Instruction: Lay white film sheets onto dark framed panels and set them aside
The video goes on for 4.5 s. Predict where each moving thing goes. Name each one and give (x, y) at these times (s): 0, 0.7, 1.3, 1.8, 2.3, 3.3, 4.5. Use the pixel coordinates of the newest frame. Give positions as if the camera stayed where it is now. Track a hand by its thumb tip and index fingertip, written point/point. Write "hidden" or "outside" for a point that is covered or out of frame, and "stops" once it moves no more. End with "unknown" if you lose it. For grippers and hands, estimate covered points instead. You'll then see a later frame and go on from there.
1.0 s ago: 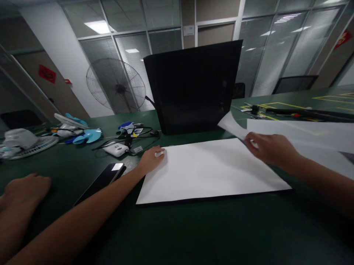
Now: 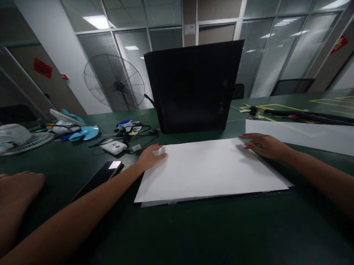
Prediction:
dark framed panel: (209, 197) (209, 197) (209, 197) (209, 197) (209, 197) (209, 197) (206, 185)
translucent white film sheet: (304, 135) (284, 146) (262, 158) (214, 167) (213, 177) (204, 167) (207, 159)

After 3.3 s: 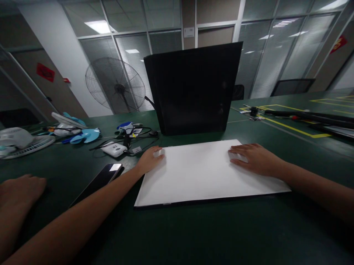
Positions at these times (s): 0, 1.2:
dark framed panel: (210, 200) (207, 188)
translucent white film sheet: (205, 170) (207, 162)
right hand: (232, 162)/(228, 152) (248, 188)/(235, 186)

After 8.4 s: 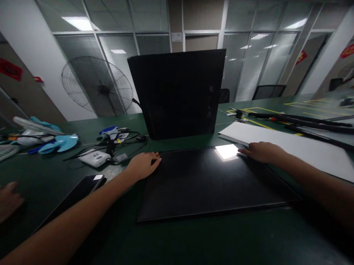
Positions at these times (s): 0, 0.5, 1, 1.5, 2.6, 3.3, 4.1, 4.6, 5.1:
dark framed panel: (207, 179) (204, 175) (212, 222) stops
translucent white film sheet: hidden hidden hidden (289, 146) (286, 148) (247, 158) (199, 172) stops
translucent white film sheet: (285, 146) (285, 146) (281, 144) (267, 154) (200, 171) (200, 171) hidden hidden hidden
opaque white sheet: hidden hidden hidden hidden hidden (287, 149) (290, 148) (294, 150) (260, 158)
left hand: (161, 159)/(160, 159) (152, 155)/(152, 160) (153, 157)/(155, 160) (153, 158)/(155, 162) (158, 160)/(157, 153) (155, 154)/(156, 153) (156, 160)/(159, 155) (156, 160)/(157, 156) (155, 155)/(157, 158)
right hand: (239, 151)/(253, 155) (247, 145)/(245, 140) (252, 145)/(257, 145) (236, 151)/(240, 150) (247, 147)/(251, 143) unknown

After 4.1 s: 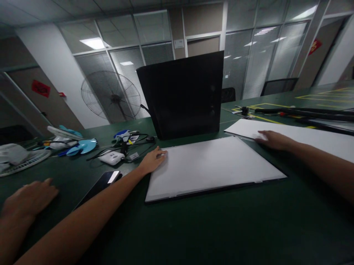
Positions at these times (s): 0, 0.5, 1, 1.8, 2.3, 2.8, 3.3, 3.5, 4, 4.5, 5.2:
dark framed panel: (213, 191) (213, 191) (213, 191) (213, 191) (213, 191) (213, 191) (213, 191) (213, 191) (213, 191) (213, 191) (204, 190)
opaque white sheet: (296, 138) (299, 140) (263, 149) (206, 163) (205, 164) (205, 164) (205, 164) (205, 164) hidden hidden hidden
glossy clear film sheet: hidden hidden (289, 140) (289, 140) (294, 139) (294, 140) (260, 134) (237, 155) (206, 165) stops

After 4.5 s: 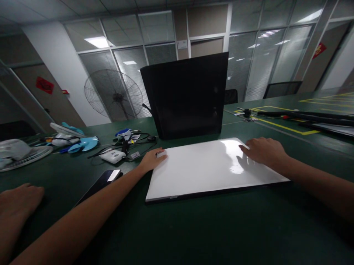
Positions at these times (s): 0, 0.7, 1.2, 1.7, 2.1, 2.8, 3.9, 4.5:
dark framed panel: (216, 192) (208, 193) (213, 166) (216, 153) (228, 136) (292, 126) (223, 178) (202, 173)
glossy clear film sheet: (207, 166) (207, 166) (212, 151) (216, 144) hidden hidden (295, 150) hidden
left hand: (166, 155)/(164, 151) (165, 155)/(165, 152) (160, 157)/(166, 151) (167, 158)/(171, 152) (167, 158)/(168, 149) (167, 157)/(167, 149) (158, 145)/(163, 147) (175, 162)/(171, 154)
right hand: (239, 146)/(247, 149) (227, 192)/(215, 185) (246, 165)/(236, 160) (243, 150)/(241, 145) (264, 124)/(261, 115) (292, 102)/(303, 92) (262, 217)/(240, 202) unknown

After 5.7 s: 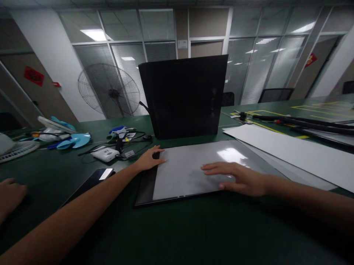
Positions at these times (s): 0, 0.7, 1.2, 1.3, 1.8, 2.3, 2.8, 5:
translucent white film sheet: hidden hidden (287, 145) (287, 145) (287, 145) (275, 138) (269, 134) (198, 169)
translucent white film sheet: hidden hidden hidden hidden hidden hidden (312, 150) (297, 145)
opaque white sheet: (299, 151) (294, 148) (257, 142) (229, 156) (195, 169) (198, 168) (199, 169) hidden
glossy clear film sheet: (210, 167) (205, 168) (197, 169) (197, 169) hidden hidden hidden hidden
left hand: (166, 162)/(164, 151) (163, 160)/(165, 154) (160, 157)/(164, 155) (160, 150)/(163, 153) (161, 156)/(162, 150) (164, 157)/(162, 153) (162, 156)/(162, 151) (155, 157)/(161, 151)
right hand: (220, 185)/(204, 171) (258, 140)/(266, 140) (239, 149)/(240, 149) (230, 176)/(225, 174) (223, 169)/(212, 160) unknown

